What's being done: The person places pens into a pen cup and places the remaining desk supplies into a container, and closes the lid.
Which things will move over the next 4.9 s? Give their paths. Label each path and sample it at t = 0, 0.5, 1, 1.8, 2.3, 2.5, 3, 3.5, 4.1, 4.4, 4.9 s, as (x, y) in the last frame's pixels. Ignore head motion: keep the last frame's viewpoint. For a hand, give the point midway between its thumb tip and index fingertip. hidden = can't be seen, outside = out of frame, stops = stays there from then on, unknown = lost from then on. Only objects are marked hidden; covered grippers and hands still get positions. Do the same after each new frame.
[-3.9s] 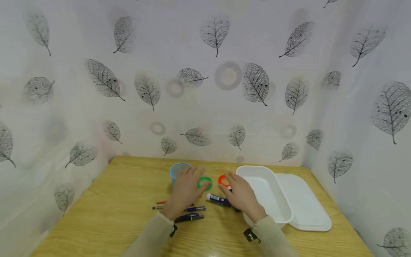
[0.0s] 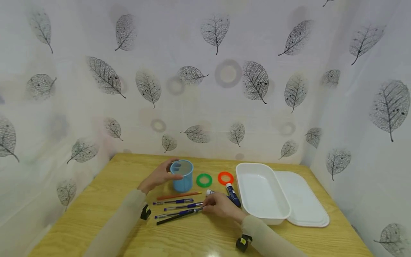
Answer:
dark green pencil: (180, 216) (186, 208) (191, 202) (197, 194) (200, 188) (202, 184) (202, 175) (202, 167) (198, 158) (197, 156) (192, 162)
right hand: (203, 209) (204, 196) (206, 185) (209, 171) (210, 163) (211, 159) (213, 152) (214, 145) (213, 139) (211, 139) (201, 144)

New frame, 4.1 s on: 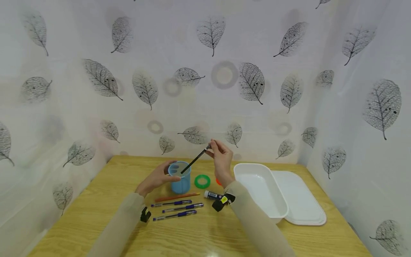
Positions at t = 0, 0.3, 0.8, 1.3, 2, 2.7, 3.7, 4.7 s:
dark green pencil: (196, 158) (195, 157) (189, 162) (186, 167) (182, 171) stops
right hand: (210, 140) (208, 140) (198, 145) (193, 149) (187, 152) (185, 152) (185, 154) (190, 161)

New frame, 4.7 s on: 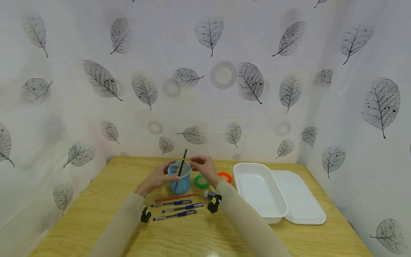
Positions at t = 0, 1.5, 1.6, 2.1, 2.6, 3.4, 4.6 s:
right hand: (190, 161) (188, 183) (187, 185) (187, 200) (187, 210) (192, 214) (190, 203)

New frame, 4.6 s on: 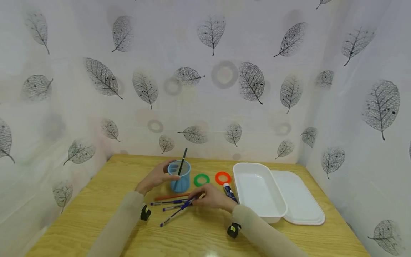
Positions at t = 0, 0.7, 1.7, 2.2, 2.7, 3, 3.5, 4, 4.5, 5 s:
blue gel pen: (178, 211) (184, 198) (196, 181) (198, 177) (197, 172) (197, 170) (198, 163) (198, 157) (193, 155) (191, 157)
right hand: (190, 202) (192, 185) (196, 167) (195, 162) (197, 157) (198, 154) (202, 147) (203, 143) (200, 144) (198, 147)

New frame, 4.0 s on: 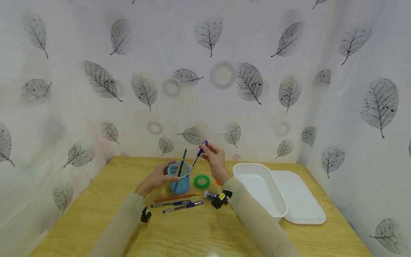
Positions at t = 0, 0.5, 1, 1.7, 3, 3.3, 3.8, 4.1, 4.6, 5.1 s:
blue gel pen: (197, 158) (192, 156) (191, 158) (187, 168) (182, 173) stops
right hand: (202, 144) (199, 145) (197, 148) (190, 155) (184, 161) (184, 161) (183, 161) (184, 162) (188, 164) (190, 167)

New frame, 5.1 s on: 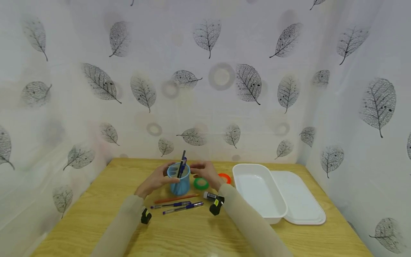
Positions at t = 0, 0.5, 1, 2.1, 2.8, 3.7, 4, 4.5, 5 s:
blue gel pen: (183, 208) (183, 208) (183, 208) (183, 208) (181, 213) (179, 211) (180, 205) (182, 200) (185, 191)
right hand: (189, 168) (190, 174) (191, 182) (193, 203) (193, 210) (192, 206) (190, 198) (189, 188) (191, 174)

